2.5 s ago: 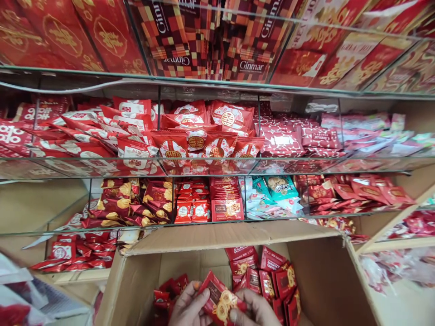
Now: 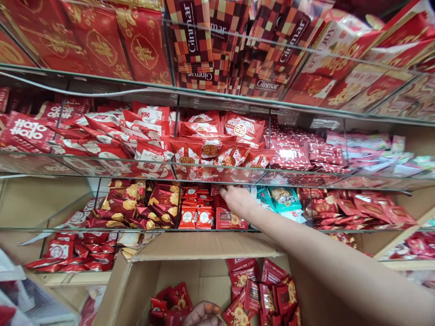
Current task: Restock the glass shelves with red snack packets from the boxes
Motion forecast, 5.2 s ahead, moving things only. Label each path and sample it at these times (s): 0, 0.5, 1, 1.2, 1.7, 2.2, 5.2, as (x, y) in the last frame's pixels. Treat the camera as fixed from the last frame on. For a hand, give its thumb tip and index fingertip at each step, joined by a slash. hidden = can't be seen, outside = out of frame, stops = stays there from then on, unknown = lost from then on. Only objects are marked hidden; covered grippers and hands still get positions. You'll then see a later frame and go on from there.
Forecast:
red cookie packet: (238, 311) (238, 311) (236, 309) (235, 308) (233, 307) (230, 299) (232, 191)
red cookie packet: hidden hidden hidden hidden hidden (257, 274) (246, 294)
right hand: (230, 194)/(225, 194) (235, 195)/(232, 197) outside (235, 316)/(222, 303) (237, 308)/(233, 305) (239, 294)/(235, 298) (252, 318)/(245, 320)

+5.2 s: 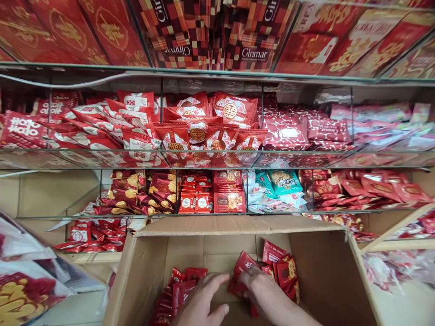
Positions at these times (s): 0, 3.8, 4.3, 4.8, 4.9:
red cookie packet: (243, 270) (231, 177) stops
red cookie packet: hidden (246, 281) (243, 272) (240, 264) (239, 260)
red caramel almond packet: hidden (259, 287) (249, 289) (240, 292) (231, 296)
left hand: (223, 315)/(232, 283) (226, 184)/(216, 182) (217, 303)/(225, 301) unknown

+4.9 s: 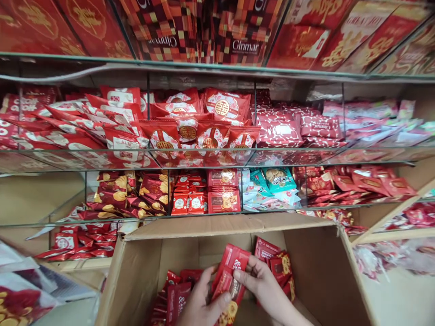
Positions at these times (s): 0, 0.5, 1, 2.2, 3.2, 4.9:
red cookie packet: (234, 261) (243, 259) (224, 293) (221, 316) (229, 184) hidden
red caramel almond packet: (226, 299) (210, 307) outside outside outside outside
left hand: (227, 292)/(221, 265) (211, 291)/(208, 270) (213, 294)/(219, 288) outside/(232, 320) (222, 182)/(215, 184) unknown
right hand: (236, 269)/(231, 263) (253, 255)/(249, 259) (251, 275)/(244, 270) outside/(234, 304) outside/(257, 311) outside/(257, 317)

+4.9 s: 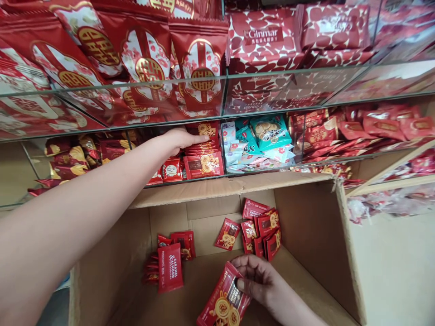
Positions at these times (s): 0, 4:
red caramel almond packet: (224, 301) (215, 263)
right hand: (238, 283)/(232, 274) (240, 260)/(243, 249)

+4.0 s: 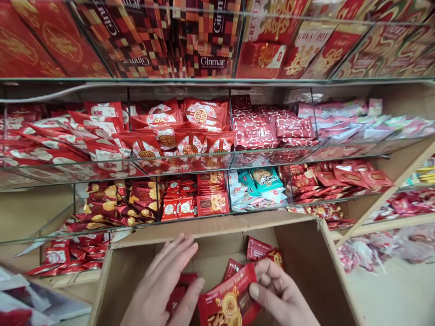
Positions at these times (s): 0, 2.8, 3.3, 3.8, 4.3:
red caramel almond packet: (230, 299) (211, 181) stops
red cookie packet: (233, 269) (233, 269) (229, 279) (220, 289) (222, 293)
left hand: (193, 287)/(197, 250) (184, 201)/(187, 191) (200, 219)/(208, 203) (200, 309)/(199, 269) (202, 292)/(200, 273)
right hand: (253, 288)/(255, 280) (236, 310)/(226, 292) (242, 283)/(228, 266) (232, 275)/(234, 283) (236, 272)/(236, 274)

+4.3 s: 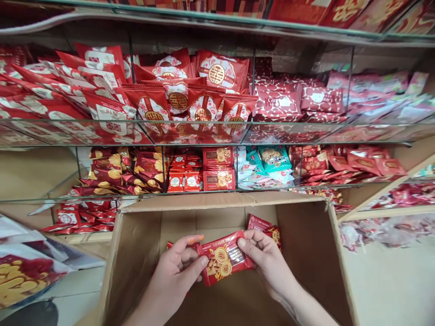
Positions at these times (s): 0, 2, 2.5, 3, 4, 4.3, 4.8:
red cookie packet: (226, 257) (218, 152) (220, 155) (218, 156) (216, 159) stops
red cookie packet: (251, 242) (251, 242) (251, 242) (251, 242) (238, 257) (220, 270) (213, 245)
left hand: (208, 255)/(205, 240) (222, 144)/(211, 136) (221, 143)/(211, 139) (217, 155)/(210, 152) unknown
right hand: (240, 240)/(240, 242) (253, 286)/(245, 280) (247, 296)/(240, 285) (263, 262)/(254, 247) (236, 246)/(238, 254) (216, 267)/(215, 256) (214, 259)/(216, 245)

